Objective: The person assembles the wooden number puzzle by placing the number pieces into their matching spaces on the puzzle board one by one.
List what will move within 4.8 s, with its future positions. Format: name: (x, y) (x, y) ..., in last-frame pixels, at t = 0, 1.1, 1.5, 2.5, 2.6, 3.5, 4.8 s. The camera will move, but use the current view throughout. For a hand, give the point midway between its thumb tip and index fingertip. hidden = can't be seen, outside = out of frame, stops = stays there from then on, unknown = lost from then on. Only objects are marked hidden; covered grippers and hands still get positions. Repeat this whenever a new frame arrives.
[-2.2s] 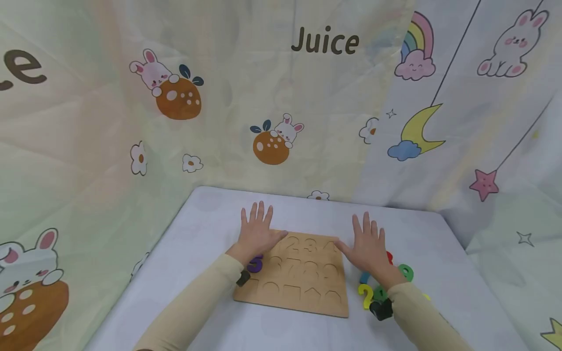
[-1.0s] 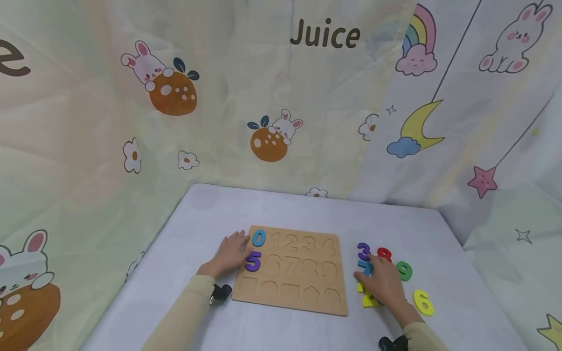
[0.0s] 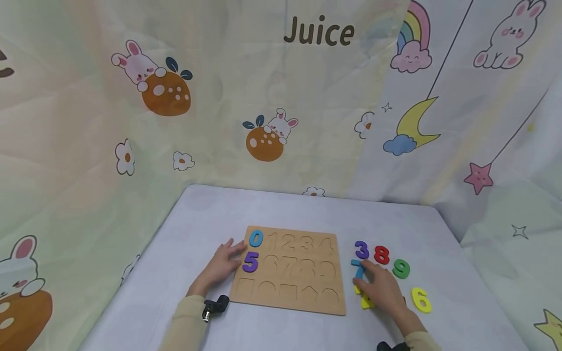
blue number 7 piece: (358, 268) (340, 263) (332, 263) (323, 264) (322, 264) (309, 266) (294, 264)
right hand: (360, 273) (342, 266) (334, 266) (325, 269) (324, 269) (312, 270) (296, 268)

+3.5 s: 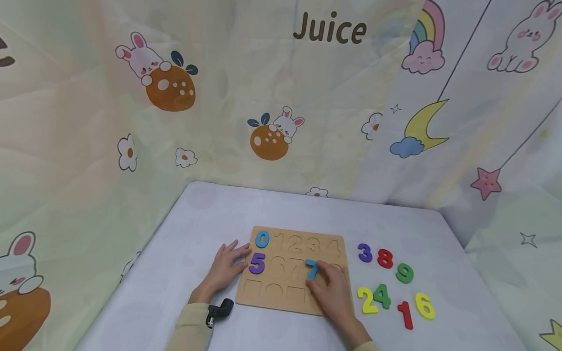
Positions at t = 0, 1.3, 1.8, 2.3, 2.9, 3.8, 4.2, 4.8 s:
blue number 7 piece: (313, 268) (297, 266) stops
right hand: (314, 273) (298, 270) (297, 271) (298, 272) (303, 271) (322, 275) (335, 275) (362, 265)

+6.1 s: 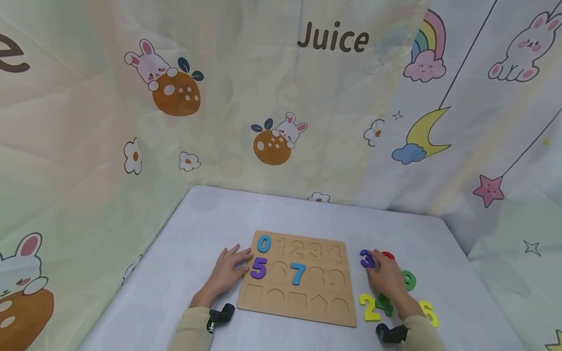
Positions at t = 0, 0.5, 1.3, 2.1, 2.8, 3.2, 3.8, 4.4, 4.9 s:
purple number 3 piece: (367, 258) (366, 259) (361, 263) (360, 265) (361, 264) (353, 265) (321, 253) (315, 251) (316, 251)
right hand: (372, 262) (367, 265) (362, 270) (363, 270) (362, 269) (355, 266) (321, 254) (315, 252) (316, 251)

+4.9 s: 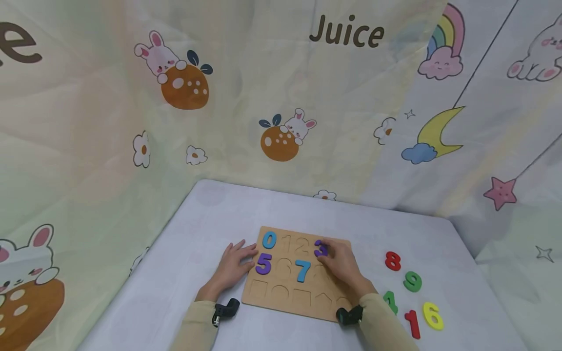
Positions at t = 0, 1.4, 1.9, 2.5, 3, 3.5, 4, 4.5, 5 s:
red number 8 piece: (393, 261) (393, 261) (393, 261) (393, 261) (393, 261) (392, 262) (382, 264) (370, 267) (361, 269)
right hand: (321, 249) (332, 256) (353, 260) (380, 261) (392, 264) (393, 264) (384, 265) (372, 266) (362, 271)

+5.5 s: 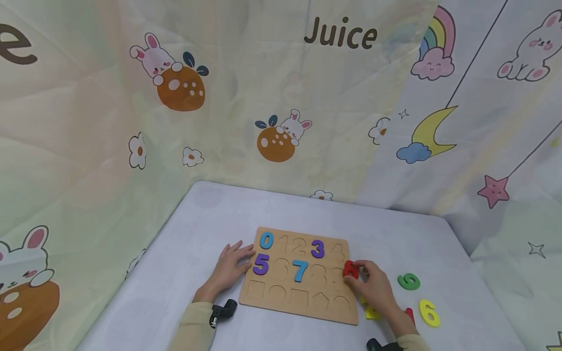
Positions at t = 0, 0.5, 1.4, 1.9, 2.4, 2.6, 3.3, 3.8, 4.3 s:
red number 8 piece: (351, 270) (343, 273) (330, 275) (325, 274) (319, 274) stops
right hand: (352, 271) (343, 278) (328, 281) (324, 281) (318, 282) (318, 281) (318, 281) (327, 276) (352, 273)

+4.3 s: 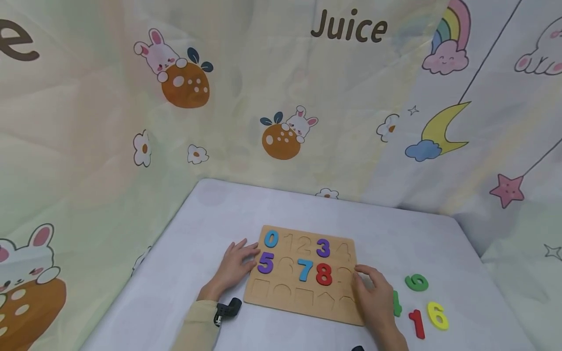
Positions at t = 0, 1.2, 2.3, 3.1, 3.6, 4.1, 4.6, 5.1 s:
yellow number 2 piece: hidden (374, 306) (368, 296) (336, 281) (328, 275) (318, 269) (312, 265) (310, 263)
right hand: (358, 273) (372, 315) (367, 304) (337, 288) (330, 281) (319, 275) (314, 272) (312, 269)

